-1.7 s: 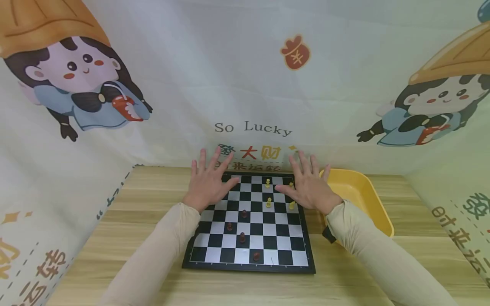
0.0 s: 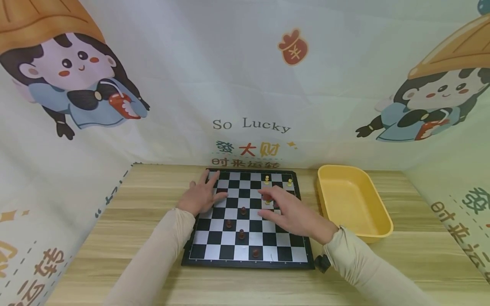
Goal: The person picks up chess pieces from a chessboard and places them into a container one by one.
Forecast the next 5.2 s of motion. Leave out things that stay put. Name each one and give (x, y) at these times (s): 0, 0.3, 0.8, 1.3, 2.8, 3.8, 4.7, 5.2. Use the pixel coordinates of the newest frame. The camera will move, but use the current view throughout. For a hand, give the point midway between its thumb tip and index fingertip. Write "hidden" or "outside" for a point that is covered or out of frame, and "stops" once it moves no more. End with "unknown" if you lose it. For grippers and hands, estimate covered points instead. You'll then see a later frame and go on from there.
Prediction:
dark brown chess pawn: (256, 252) (256, 252) (256, 252) (256, 252) (256, 250) (262, 228) (301, 202) (317, 194)
right hand: (252, 198) (248, 212) (244, 231) (246, 243) (249, 243) (257, 226) (292, 202) (306, 195)

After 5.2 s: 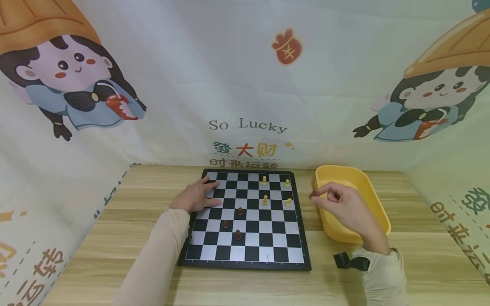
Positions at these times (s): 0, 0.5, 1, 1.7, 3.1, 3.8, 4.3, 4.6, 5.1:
dark brown chess pawn: (313, 195) (330, 186) (342, 183) (345, 183) (335, 179) (332, 182) stops
right hand: (303, 196) (318, 188) (329, 184) (332, 183) (323, 180) (321, 183) (321, 183) (321, 180) (313, 170)

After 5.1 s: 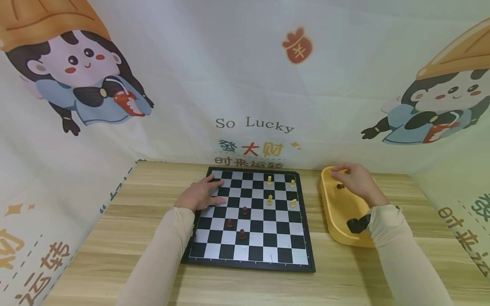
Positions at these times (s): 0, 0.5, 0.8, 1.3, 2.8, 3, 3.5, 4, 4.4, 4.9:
right hand: (319, 171) (300, 169) (288, 175) (268, 185) (233, 223) (233, 226) (234, 229) stops

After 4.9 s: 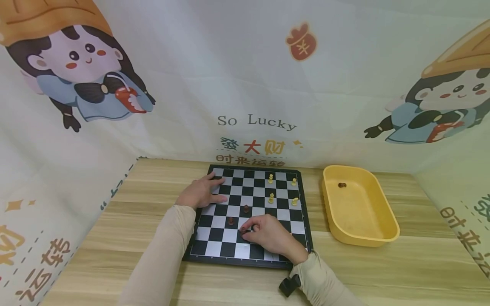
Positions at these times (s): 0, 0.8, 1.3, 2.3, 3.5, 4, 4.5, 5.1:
dark brown chess pawn: (243, 231) (248, 221) (267, 203) (296, 188) (335, 172) (341, 173) (342, 175) (339, 177)
right hand: (236, 228) (241, 220) (258, 205) (283, 191) (321, 173) (327, 174) (327, 177) (325, 180)

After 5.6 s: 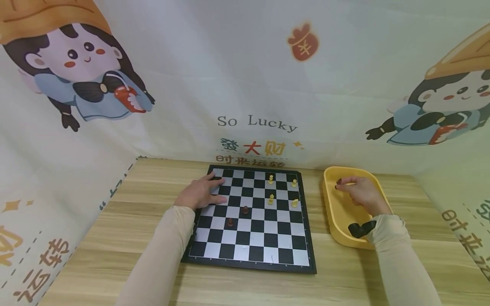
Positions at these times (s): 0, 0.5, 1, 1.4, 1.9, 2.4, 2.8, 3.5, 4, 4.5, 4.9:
dark brown chess pawn: (339, 182) (338, 184) (335, 191) stops
right hand: (324, 184) (324, 185) (325, 185) (326, 183) (321, 177) (307, 177) (292, 183) (270, 195) (259, 199) (246, 201) (240, 202)

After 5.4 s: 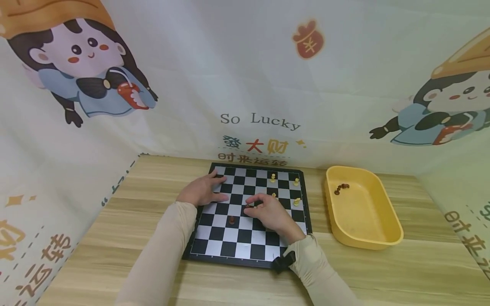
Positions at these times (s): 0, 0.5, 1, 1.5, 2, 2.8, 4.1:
dark brown chess pawn: (248, 207) (248, 208) (247, 208) (247, 208) (247, 210) (247, 210) (281, 187)
right hand: (239, 203) (241, 204) (241, 206) (241, 206) (241, 207) (240, 209) (270, 189)

